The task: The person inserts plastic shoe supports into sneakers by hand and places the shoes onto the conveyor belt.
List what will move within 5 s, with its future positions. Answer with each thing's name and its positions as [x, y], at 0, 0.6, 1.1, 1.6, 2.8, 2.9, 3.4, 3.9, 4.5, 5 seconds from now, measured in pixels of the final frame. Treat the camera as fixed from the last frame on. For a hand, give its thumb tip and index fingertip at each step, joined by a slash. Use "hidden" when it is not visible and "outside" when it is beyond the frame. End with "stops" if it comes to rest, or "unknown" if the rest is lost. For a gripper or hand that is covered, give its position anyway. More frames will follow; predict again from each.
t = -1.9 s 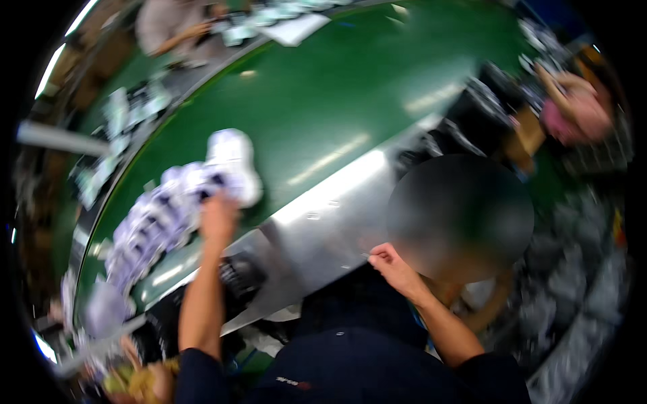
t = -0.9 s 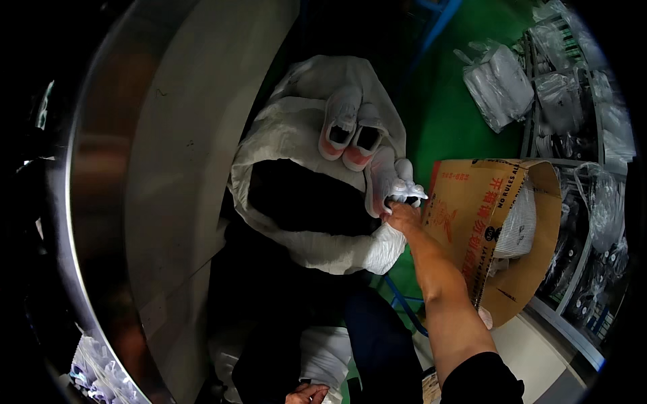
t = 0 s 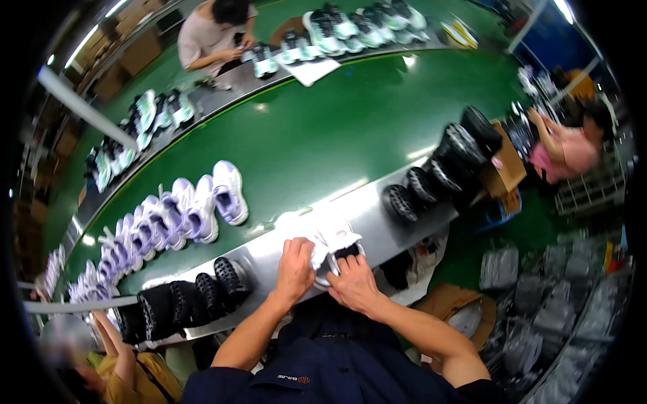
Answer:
white sneaker with pink heel: [301, 238] [287, 243] [289, 249] stops
white sneaker with pink heel: [339, 237] [316, 243] [320, 246] [317, 251] [323, 251] [323, 251] [322, 249] [320, 252] [324, 251] [325, 248]
left hand: [306, 266]/[313, 246] [288, 260]/[285, 241] [334, 281]/[327, 278] [335, 273]/[326, 270] [333, 270]/[324, 270] [333, 269]/[323, 270] [330, 266]/[328, 273] [331, 268]/[329, 278] stops
right hand: [331, 288]/[335, 280] [338, 255]/[312, 230] [337, 245]/[316, 249] [335, 249]/[317, 244] [338, 255]/[322, 253] [339, 258]/[322, 255] [352, 253]/[328, 243] [337, 255]/[324, 246] [331, 259]/[337, 250] [324, 265]/[330, 254]

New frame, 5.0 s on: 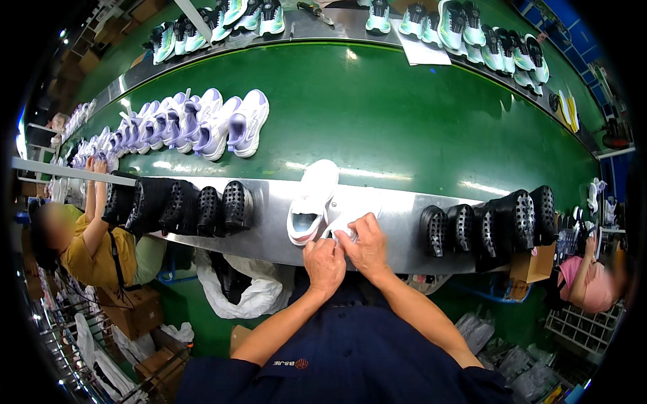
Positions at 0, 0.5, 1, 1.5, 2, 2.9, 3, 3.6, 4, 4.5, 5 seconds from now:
white sneaker with pink heel: [347, 223] [347, 225] [347, 225] [346, 226] [348, 225] [352, 225] [352, 225] [336, 233] stops
left hand: [339, 243]/[334, 253] [337, 246]/[333, 252] [337, 243]/[334, 251] [340, 243]/[333, 252] [342, 243]/[334, 253] [340, 244]/[334, 253] [341, 243]/[335, 253] [312, 232]/[302, 222] [317, 231]/[306, 224] [317, 220]/[313, 229] [316, 221]/[312, 229]
right hand: [336, 239]/[348, 231] [341, 239]/[349, 226] [337, 238]/[349, 228] [344, 238]/[344, 226] [346, 240]/[354, 228] [343, 239]/[350, 228] [342, 238]/[350, 228] [321, 209]/[302, 205] [332, 218]/[313, 209] [341, 215]/[320, 197] [320, 212]/[318, 202]

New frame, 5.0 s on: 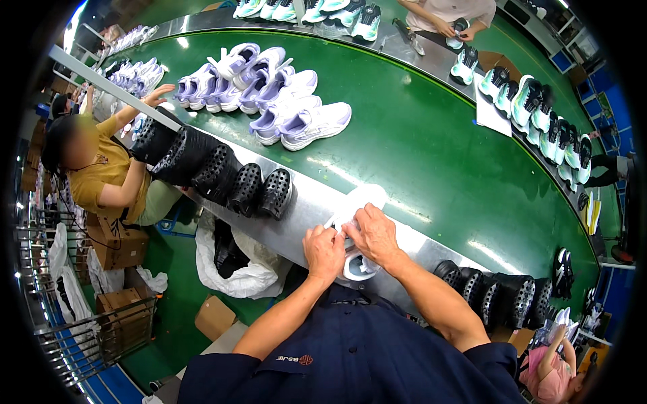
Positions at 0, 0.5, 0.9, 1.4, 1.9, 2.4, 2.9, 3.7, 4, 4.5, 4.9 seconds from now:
white sneaker with pink heel: [352, 214] [351, 212] [352, 212] [352, 212] [352, 214] [351, 216] [353, 215] [352, 214] [354, 215] [340, 217] [351, 171]
white sneaker with pink heel: [364, 263] [364, 263] [364, 263] [364, 263] [364, 263] [364, 263] [364, 263] [364, 263] [364, 263] [379, 250] [386, 187]
left hand: [343, 236]/[336, 242] [342, 235]/[335, 243] [342, 234]/[335, 243] [340, 236]/[335, 243] [340, 237]/[335, 244] [344, 237]/[336, 246] [343, 238]/[335, 245] [342, 238]/[335, 244] [342, 237]/[334, 244] [328, 270]/[344, 261] [357, 220]/[355, 204]
right hand: [350, 229]/[352, 219] [346, 227]/[355, 224] [342, 230]/[351, 220] [345, 231]/[355, 214] [348, 232]/[348, 215] [349, 238]/[351, 223] [355, 233]/[348, 219] [350, 233]/[349, 219] [349, 232]/[352, 219] [372, 280]/[395, 257] [368, 268]/[384, 255]

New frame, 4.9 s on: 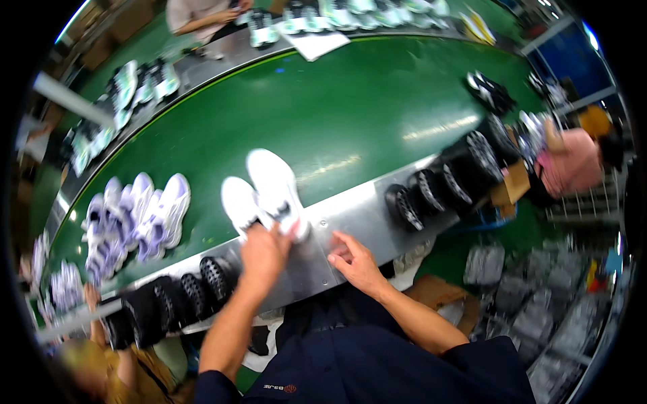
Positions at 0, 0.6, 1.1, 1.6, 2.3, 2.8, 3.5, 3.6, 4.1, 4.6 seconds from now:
white sneaker with pink heel: [245, 208] [201, 156] stops
white sneaker with pink heel: [278, 193] [220, 137] stops
white sneaker with pink heel: hidden [419, 233] [421, 225] [432, 302] [290, 232] stops
white sneaker with pink heel: hidden [423, 240] [427, 237] [453, 302] [319, 252] [329, 246] [329, 246] [329, 247] stops
left hand: [287, 237]/[275, 226] [345, 277]/[348, 260] [332, 280]/[344, 263] [380, 311]/[383, 283] [285, 271]/[282, 248] [323, 264]/[308, 265] [323, 269]/[311, 267] [325, 270]/[309, 268] [332, 265]/[326, 269] [329, 267]/[328, 273]
right hand: [331, 261]/[334, 238] [393, 300]/[396, 293] [400, 237]/[407, 235] [421, 335]/[425, 327] [345, 286]/[328, 273] [345, 246]/[319, 252] [343, 248]/[319, 253] [342, 246]/[319, 250] [341, 250]/[319, 246] [358, 260]/[333, 251]

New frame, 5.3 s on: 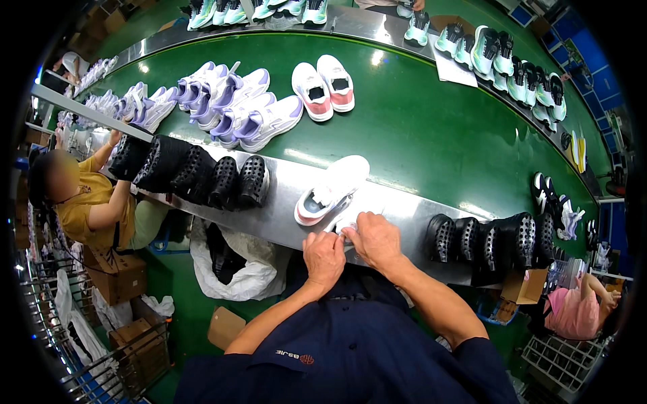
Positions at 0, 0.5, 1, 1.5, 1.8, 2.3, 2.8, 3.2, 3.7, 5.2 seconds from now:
left hand: [341, 238]/[337, 244] [340, 239]/[336, 244] [336, 239]/[333, 245] [337, 240]/[333, 246] [338, 239]/[334, 247] [337, 239]/[334, 245] [328, 206]/[320, 187] [322, 207]/[312, 207] [322, 207]/[318, 211] [319, 213]/[314, 220]
right hand: [352, 232]/[358, 226] [347, 237]/[355, 229] [343, 232]/[352, 221] [343, 233]/[353, 224] [341, 232]/[353, 223] [345, 234]/[351, 218] [341, 195]/[328, 184] [344, 198]/[337, 186] [330, 201]/[329, 189] [330, 208]/[339, 198]

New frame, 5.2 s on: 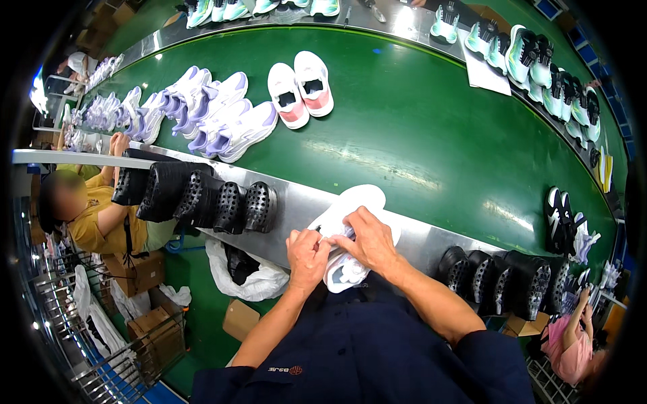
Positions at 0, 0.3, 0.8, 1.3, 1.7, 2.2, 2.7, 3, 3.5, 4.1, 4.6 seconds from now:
white sneaker with pink heel: [287, 96] [287, 96] [287, 96] [287, 96] [287, 96] [287, 96] [287, 96] [287, 96] [255, 86] [326, 127] [341, 138]
white sneaker with pink heel: [313, 84] [313, 84] [313, 84] [313, 84] [313, 84] [313, 84] [313, 84] [313, 84] [284, 81] [361, 131] [373, 141]
white sneaker with pink heel: [344, 214] [345, 214] [346, 213] [345, 214] [347, 214] [349, 217] [337, 224] [339, 226] [411, 182] [396, 137] [407, 144]
white sneaker with pink heel: [357, 262] [357, 262] [357, 262] [357, 262] [357, 262] [357, 262] [371, 234] [376, 227] [449, 182] [429, 138] [436, 151]
left hand: [325, 241]/[320, 248] [325, 239]/[320, 247] [326, 240]/[320, 248] [327, 240]/[321, 247] [328, 238]/[322, 246] [325, 243]/[320, 213] [326, 254]/[322, 228] [324, 225]/[323, 207] [299, 119]/[293, 96] [364, 181]/[356, 174] [361, 244]/[348, 241]
right hand: [336, 239]/[347, 227] [334, 237]/[341, 225] [333, 238]/[344, 229] [332, 237]/[345, 227] [334, 236]/[340, 225] [376, 271]/[394, 255] [376, 267]/[389, 239] [342, 286]/[345, 261] [414, 231]/[426, 224] [393, 187]/[404, 178] [370, 274]/[373, 269]

